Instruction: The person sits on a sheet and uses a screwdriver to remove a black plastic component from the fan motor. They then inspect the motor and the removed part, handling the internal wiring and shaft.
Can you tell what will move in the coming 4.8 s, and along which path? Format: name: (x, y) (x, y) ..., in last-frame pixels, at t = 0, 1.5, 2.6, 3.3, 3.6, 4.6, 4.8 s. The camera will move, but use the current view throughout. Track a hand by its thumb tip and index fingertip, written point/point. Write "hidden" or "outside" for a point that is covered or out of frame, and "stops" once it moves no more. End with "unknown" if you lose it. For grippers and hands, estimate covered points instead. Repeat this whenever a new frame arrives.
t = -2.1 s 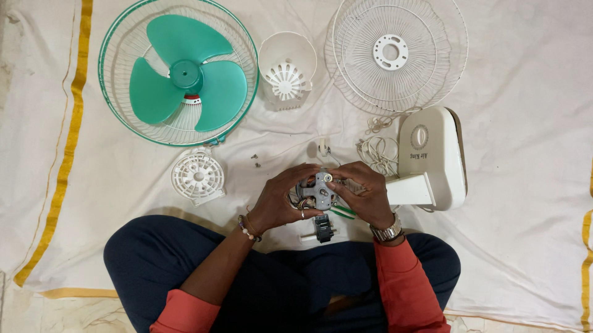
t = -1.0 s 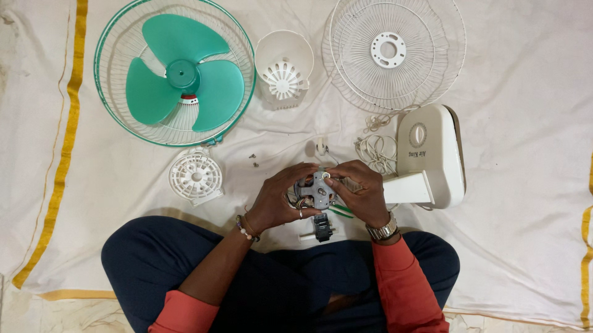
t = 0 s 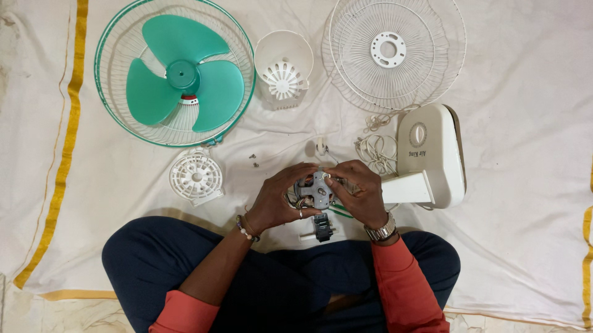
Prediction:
right hand: (327, 181)/(327, 169) (331, 179)/(329, 167) (364, 176)/(372, 181) (281, 228)/(277, 222) (272, 224)/(270, 216) (287, 231)/(284, 226) (287, 244)/(287, 241)

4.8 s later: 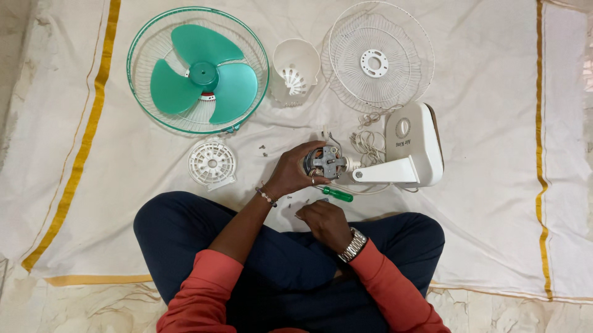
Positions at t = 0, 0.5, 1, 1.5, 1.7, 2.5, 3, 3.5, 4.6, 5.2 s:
small white plastic spacer: hidden (340, 159) (325, 147) stops
left hand: (329, 184)/(326, 142) (329, 184)/(326, 142) (329, 183)/(325, 142) (328, 184)/(324, 141) (329, 183)/(324, 142) (329, 183)/(325, 141) (329, 183)/(325, 141) (329, 184)/(326, 143) (328, 183)/(324, 142) (323, 159)/(324, 144)
right hand: (300, 215)/(300, 212) (345, 159)/(347, 154) (323, 146)/(324, 142) (321, 145)/(323, 141) (322, 146)/(323, 140) (322, 147)/(324, 140) (323, 147)/(324, 140) (333, 140)/(336, 135) (335, 165)/(337, 160) (335, 166)/(337, 162)

